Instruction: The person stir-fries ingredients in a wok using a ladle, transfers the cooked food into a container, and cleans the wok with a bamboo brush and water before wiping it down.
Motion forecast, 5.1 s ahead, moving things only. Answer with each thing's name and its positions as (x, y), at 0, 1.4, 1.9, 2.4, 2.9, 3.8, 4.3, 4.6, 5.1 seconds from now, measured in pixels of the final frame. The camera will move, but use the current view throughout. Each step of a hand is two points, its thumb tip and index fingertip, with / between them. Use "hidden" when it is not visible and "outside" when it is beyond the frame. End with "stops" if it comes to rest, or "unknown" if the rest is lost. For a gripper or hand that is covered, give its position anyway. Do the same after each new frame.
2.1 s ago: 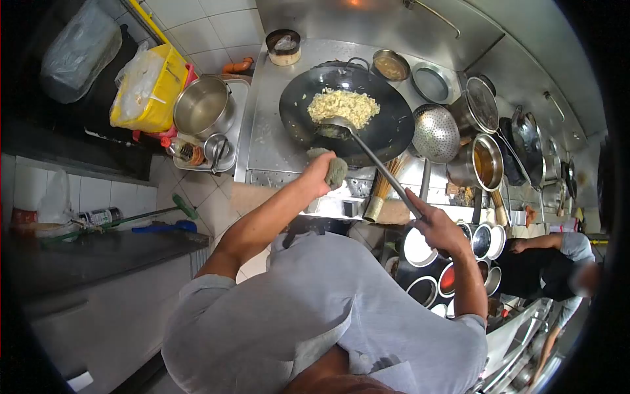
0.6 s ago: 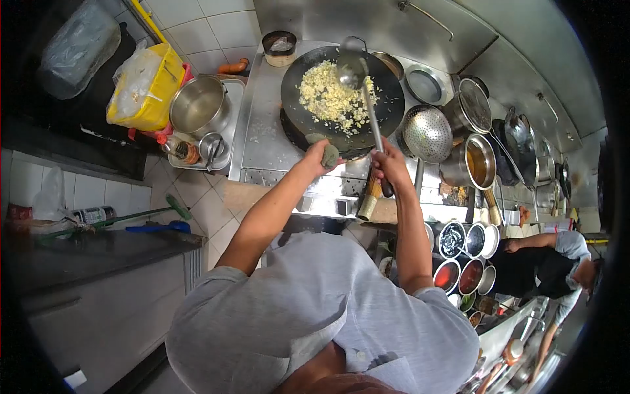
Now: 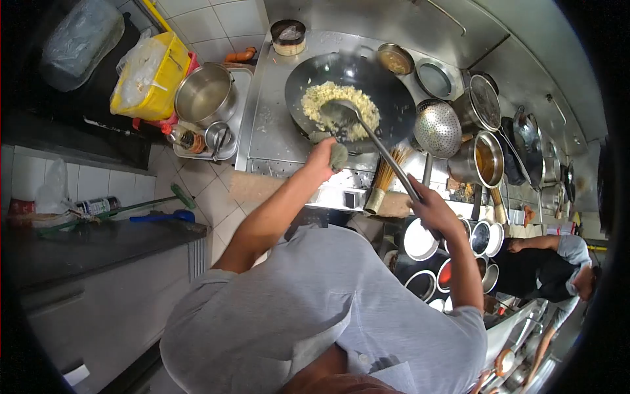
black wok: (349, 101) (351, 89) (350, 89) (352, 109) (356, 97) (351, 88) (346, 104) (352, 103) (352, 99)
long metal ladle: (379, 148) (371, 113) (376, 129) (388, 127) (391, 131) (378, 113) (378, 158) (385, 124) (389, 132)
green-grey cloth: (336, 153) (337, 143) (337, 144) (336, 185) (342, 158) (339, 144) (342, 164) (337, 178) (334, 161)
yellow stir-fried food: (341, 106) (350, 89) (347, 87) (353, 90) (349, 87) (347, 87) (344, 101) (351, 88) (348, 87)
left hand: (336, 139)/(339, 146) (341, 132)/(343, 136) (338, 132)/(340, 135) (341, 175)/(343, 173) (342, 148)/(345, 152) (342, 133)/(344, 136) (340, 144)/(344, 149) (339, 167)/(342, 167) (336, 164)/(337, 164)
right hand: (413, 205)/(411, 175) (378, 156)/(378, 139) (387, 158)/(384, 153) (411, 190)/(414, 156) (419, 187)/(414, 156) (384, 148)/(385, 132) (412, 217)/(407, 188) (411, 186)/(409, 155) (418, 192)/(415, 161)

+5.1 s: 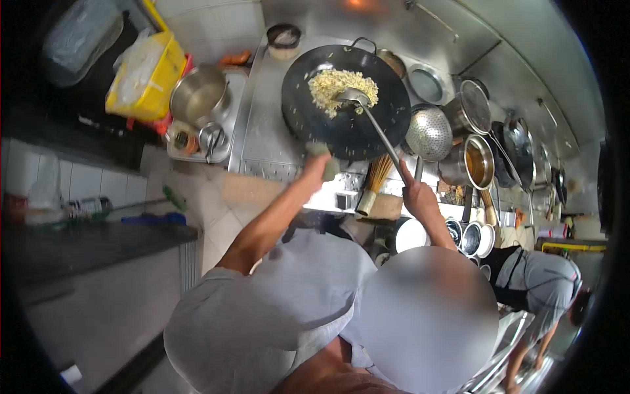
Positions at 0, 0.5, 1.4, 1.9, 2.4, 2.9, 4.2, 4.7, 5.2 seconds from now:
black wok: (345, 102) (328, 135) (331, 348) (322, 384) (310, 383) (309, 378) (299, 357) (327, 364) (302, 360)
long metal ladle: (381, 134) (408, 191) (302, 379) outside outside outside (263, 367) outside outside
green-grey cloth: (327, 163) (284, 183) (261, 332) (270, 365) (259, 366) (255, 361) (245, 328) (285, 338) (244, 341)
yellow stir-fried food: (342, 91) (342, 118) (353, 327) outside outside stops
left hand: (328, 165)/(330, 165) (293, 172)/(293, 175) (269, 334)/(270, 335) (279, 367)/(277, 366) (267, 368)/(266, 367) (263, 363)/(263, 361) (256, 330)/(254, 333) (296, 337)/(295, 339) (250, 345)/(254, 344)
right hand: (410, 191)/(406, 161) (365, 251)/(398, 230) outside/(284, 386) outside (248, 393)/outside (253, 393)/outside (212, 371)/(231, 381) (237, 390)/outside (240, 392)/outside

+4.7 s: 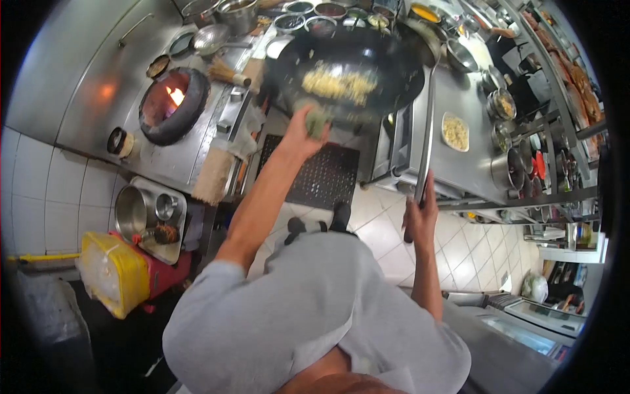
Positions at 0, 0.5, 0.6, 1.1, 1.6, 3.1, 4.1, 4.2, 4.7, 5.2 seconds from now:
black wok: (345, 75) (343, 102) (344, 106) (346, 147) (342, 120) (346, 139) (342, 130) (339, 126) (288, 98) (203, 70)
long metal ladle: (429, 123) (416, 130) (402, 139) (381, 164) (408, 159) (473, 167) (476, 172) (476, 172) (476, 164) (420, 80)
green-grey cloth: (315, 121) (323, 172) (317, 188) (310, 196) (314, 176) (306, 178) (302, 170) (298, 167) (246, 148) (179, 113)
left hand: (308, 106)/(315, 110) (326, 164)/(327, 161) (322, 176)/(322, 168) (312, 180)/(316, 187) (319, 166)/(319, 166) (311, 168)/(313, 171) (302, 156)/(313, 164) (300, 155)/(310, 162) (241, 131)/(258, 139) (177, 103)/(187, 105)
right hand: (411, 200)/(432, 172) (406, 190)/(422, 159) (394, 194)/(409, 165) (398, 219)/(393, 195) (409, 212)/(415, 184) (465, 196)/(469, 184) (462, 214)/(476, 194) (462, 215)/(475, 194) (457, 209)/(473, 192) (408, 143)/(416, 136)

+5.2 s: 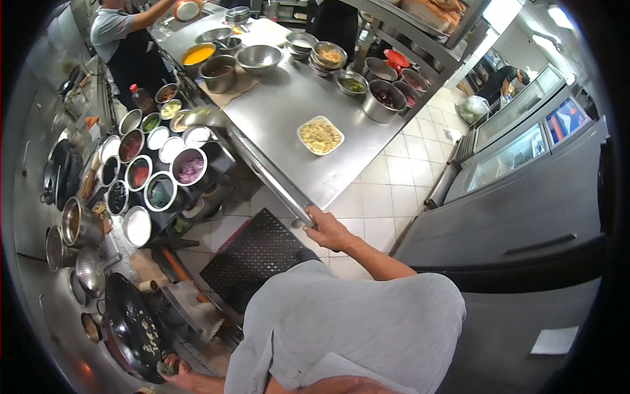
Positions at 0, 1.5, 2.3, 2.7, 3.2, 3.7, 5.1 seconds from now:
black wok: (133, 327) (127, 352) stops
long metal ladle: (258, 165) (69, 315) (66, 284) (55, 304) (103, 328) (66, 290) (115, 338)
green-grey cloth: (165, 368) (138, 348) (138, 344) (140, 344) (139, 348) (142, 345) hidden
left hand: (156, 366)/(161, 358) (137, 349)/(140, 347) (137, 347)/(139, 344) (138, 346)/(139, 343) (137, 349)/(139, 348) (141, 347)/(143, 344) (142, 361)/(142, 351)
right hand: (307, 229)/(305, 213) (66, 313)/(69, 315) (63, 274)/(63, 272) (50, 283)/(54, 293) (101, 304)/(103, 305) (78, 280)/(75, 280) (127, 336)/(130, 338)

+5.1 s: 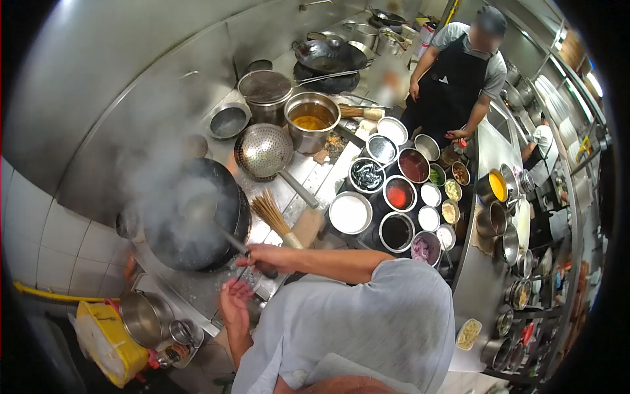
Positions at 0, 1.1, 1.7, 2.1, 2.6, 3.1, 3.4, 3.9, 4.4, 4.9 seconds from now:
long metal ladle: (228, 236) (207, 261) (200, 272) (196, 270) (201, 267) (200, 269) (195, 272) (199, 274) (198, 278) (245, 215)
bamboo brush: (276, 219) (195, 216) (204, 206) (200, 221) (205, 222) (207, 216) (172, 166) (206, 199) (205, 202) (272, 147)
left hand: (224, 285)/(235, 280) (210, 277)/(218, 280) (205, 287)/(212, 286) (201, 290)/(210, 281) (205, 287)/(215, 273) (201, 289)/(210, 280) (216, 309)/(201, 297) (213, 324)/(198, 303) (216, 319)/(200, 304) (254, 262)/(239, 242)
right hand: (248, 262)/(241, 257) (218, 222)/(202, 210) (216, 204)/(209, 198) (217, 209)/(209, 210) (218, 208)/(213, 208) (222, 201)/(219, 198) (190, 178)/(191, 169) (204, 194)/(212, 194) (211, 197)/(216, 199) (281, 180)/(285, 170)

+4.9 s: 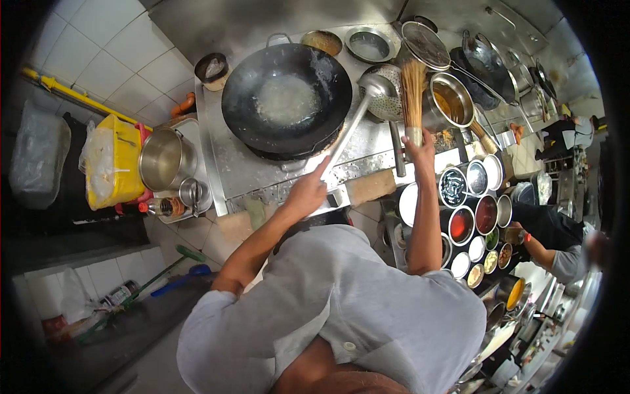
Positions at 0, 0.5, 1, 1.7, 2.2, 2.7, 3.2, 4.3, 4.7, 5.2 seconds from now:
long metal ladle: (346, 136) (367, 144) (367, 159) stops
green-grey cloth: (256, 212) (256, 212) (256, 212) (256, 212) (256, 212) (256, 212) (256, 212) (263, 183) (299, 153) (293, 154)
bamboo brush: (413, 100) (341, 110) (259, 99) (305, 112) (311, 121) (278, 127) (255, 105) (298, 85) (283, 112) (323, 85)
left hand: (324, 184)/(325, 155) (360, 167)/(361, 158) (309, 150)/(303, 153) (305, 151)/(301, 154) (305, 151)/(300, 154) (305, 151)/(300, 154) (299, 155)/(298, 151) (252, 174)/(266, 171) (294, 146)/(295, 148) (287, 145)/(285, 149)
right hand: (406, 135)/(412, 129) (369, 141)/(370, 116) (274, 106)/(280, 102) (313, 111)/(327, 99) (330, 122)/(334, 118) (298, 134)/(301, 129) (271, 115)/(271, 107) (305, 92)/(311, 87) (291, 117)/(297, 108) (330, 87)/(334, 84)

